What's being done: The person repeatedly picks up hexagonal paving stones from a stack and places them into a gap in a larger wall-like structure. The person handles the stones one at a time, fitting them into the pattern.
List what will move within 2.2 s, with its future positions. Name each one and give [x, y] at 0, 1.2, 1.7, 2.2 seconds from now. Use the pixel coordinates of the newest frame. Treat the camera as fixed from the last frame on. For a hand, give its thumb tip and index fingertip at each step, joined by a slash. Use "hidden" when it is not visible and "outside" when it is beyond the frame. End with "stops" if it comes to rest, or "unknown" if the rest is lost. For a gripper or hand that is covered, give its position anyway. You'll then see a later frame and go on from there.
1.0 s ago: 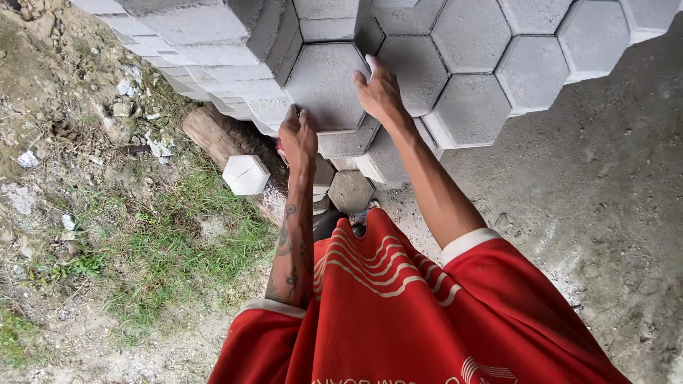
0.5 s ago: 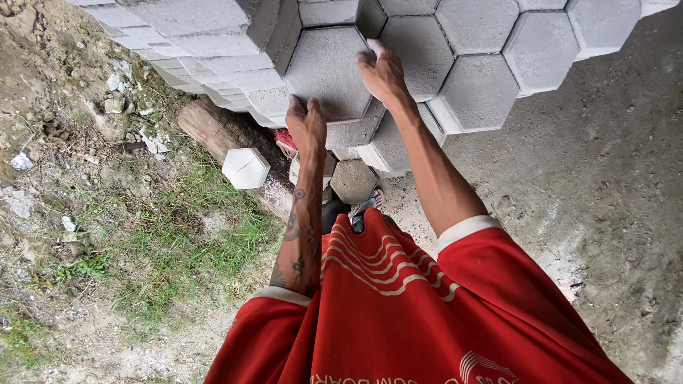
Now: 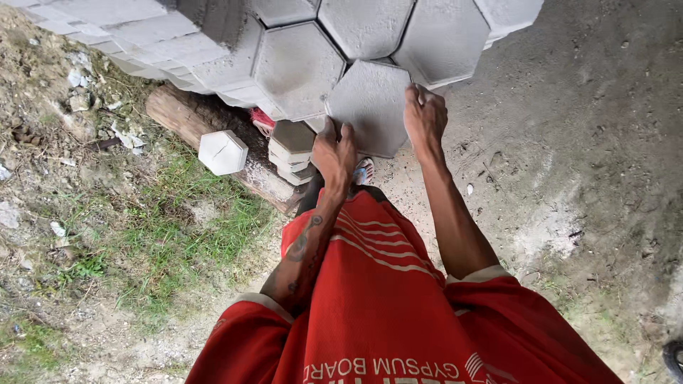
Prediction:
gray hexagonal paving stone: [370, 107] [381, 97] stops
left hand: [348, 126]/[331, 121] [357, 115]/[362, 122] [324, 124]/[325, 118] [247, 174]/[251, 167]
right hand: [409, 89]/[416, 93] [408, 120]/[405, 125] [403, 117]/[431, 87] [282, 124]/[287, 80]

